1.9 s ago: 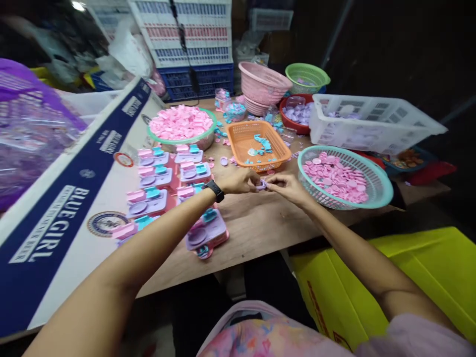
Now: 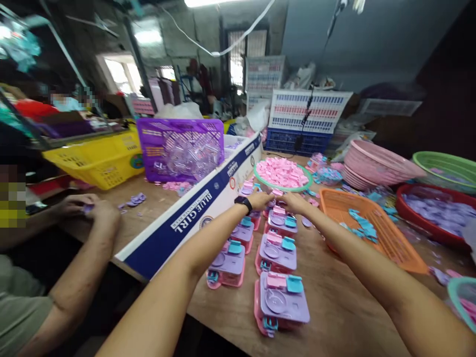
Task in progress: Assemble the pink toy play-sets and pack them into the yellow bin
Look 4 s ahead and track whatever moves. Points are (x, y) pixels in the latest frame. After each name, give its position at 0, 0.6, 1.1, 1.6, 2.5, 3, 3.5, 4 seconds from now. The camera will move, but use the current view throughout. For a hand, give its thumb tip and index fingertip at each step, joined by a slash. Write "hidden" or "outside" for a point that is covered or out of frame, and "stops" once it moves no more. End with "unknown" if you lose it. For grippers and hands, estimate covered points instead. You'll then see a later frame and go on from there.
small purple toy pan: (276, 194) (250, 215) (79, 328) (20, 335) (62, 334) (58, 342) outside (340, 274)
left hand: (264, 206)/(269, 204) (253, 224)/(255, 222) (87, 339)/(83, 346) (34, 337)/(32, 340) (71, 336)/(67, 342) (82, 346)/(71, 353) outside (249, 327)/(257, 334)
right hand: (282, 204)/(274, 204) (281, 212)/(278, 197) (187, 340)/(180, 284) outside/(45, 307) outside/(86, 289) outside/(95, 340) outside (343, 282)/(334, 278)

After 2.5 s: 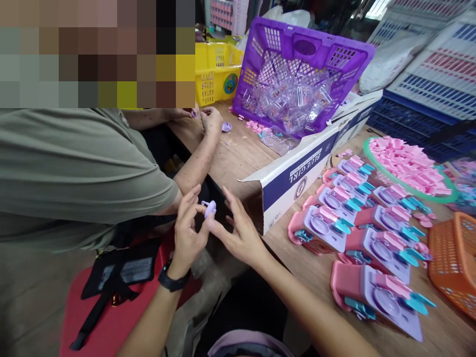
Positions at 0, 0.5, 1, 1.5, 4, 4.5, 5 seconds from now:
small purple toy pan: (210, 209) (215, 215) (355, 321) (454, 313) (453, 306) stops
left hand: (213, 214)/(210, 215) (224, 225)/(220, 227) (327, 310)/(342, 317) (369, 303)/(385, 316) unknown
right hand: (207, 224)/(222, 186) (240, 278)/(242, 230) (371, 352)/(349, 318) (457, 323)/(436, 309) outside outside outside

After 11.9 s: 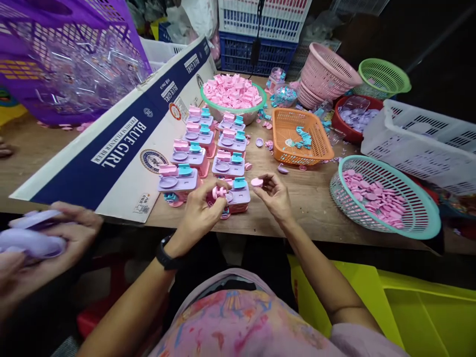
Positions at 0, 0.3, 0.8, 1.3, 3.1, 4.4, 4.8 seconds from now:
handful of pink discs: (219, 193) (232, 211) (234, 209) (235, 211) (97, 241) (20, 249) (142, 227)
pink and purple toy play-set: (234, 195) (234, 195) (234, 195) (234, 195) hidden outside outside
small pink disc: (257, 181) (242, 191) (238, 192) (238, 191) hidden (45, 166) (45, 166)
left hand: (224, 197)/(230, 194) (231, 212)/(239, 211) (232, 210)/(239, 210) (230, 211)/(237, 211) (103, 238)/(111, 233) (28, 242)/(34, 232) (147, 223)/(153, 209)
right hand: (253, 188)/(258, 179) (242, 196)/(243, 191) (242, 194)/(242, 192) (240, 196)/(240, 194) unknown

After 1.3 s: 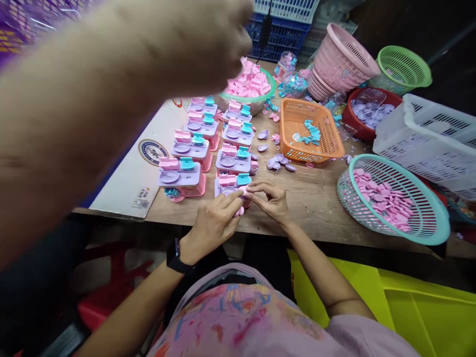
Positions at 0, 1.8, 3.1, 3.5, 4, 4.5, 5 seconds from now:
handful of pink discs: (240, 210) (93, 240) (5, 249) (141, 226) hidden hidden hidden
pink and purple toy play-set: (231, 185) hidden outside stops
small pink disc: (245, 189) hidden (32, 153) (32, 153) (32, 153) hidden hidden
small pink disc: hidden hidden hidden (130, 223) (179, 175) (178, 175) (172, 176)
left hand: (235, 211)/(243, 210) (99, 237)/(107, 231) (14, 242)/(20, 231) (147, 221)/(153, 206) (173, 194)/(185, 175) (172, 197)/(187, 175) (168, 191)/(187, 180)

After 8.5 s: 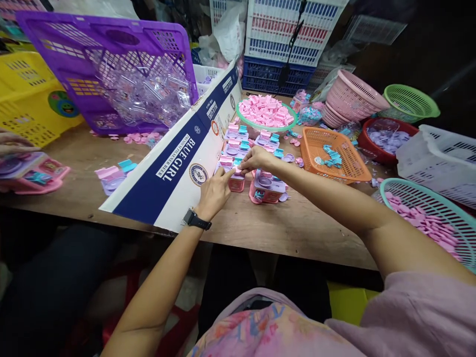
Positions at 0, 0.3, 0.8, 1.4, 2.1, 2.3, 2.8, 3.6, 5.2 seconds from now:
pink and purple toy play-set: (233, 173) (233, 173) (233, 173) (233, 173) (233, 173) (233, 173) (233, 173) (234, 176) (100, 154)
pink and purple toy play-set: (268, 186) (268, 186) (268, 186) (268, 186) (268, 186) (268, 186) (268, 186) (270, 194) (147, 158)
small pink disc: hidden hidden hidden hidden (283, 185) (281, 183) (279, 182) (280, 195) hidden
left hand: (226, 180)/(236, 169) (227, 180)/(236, 170) (226, 180)/(236, 171) (229, 179)/(228, 171) (269, 194)/(276, 187) (264, 193)/(279, 182) (261, 193)/(278, 184) (240, 185)/(231, 159) (72, 142)/(45, 150)
right hand: (234, 173)/(240, 167) (235, 175)/(241, 167) (235, 177)/(240, 168) (238, 177)/(237, 183) (283, 186)/(281, 187) (281, 181)/(281, 184) (279, 179)/(281, 183) (270, 201)/(273, 179) (133, 146)/(136, 137)

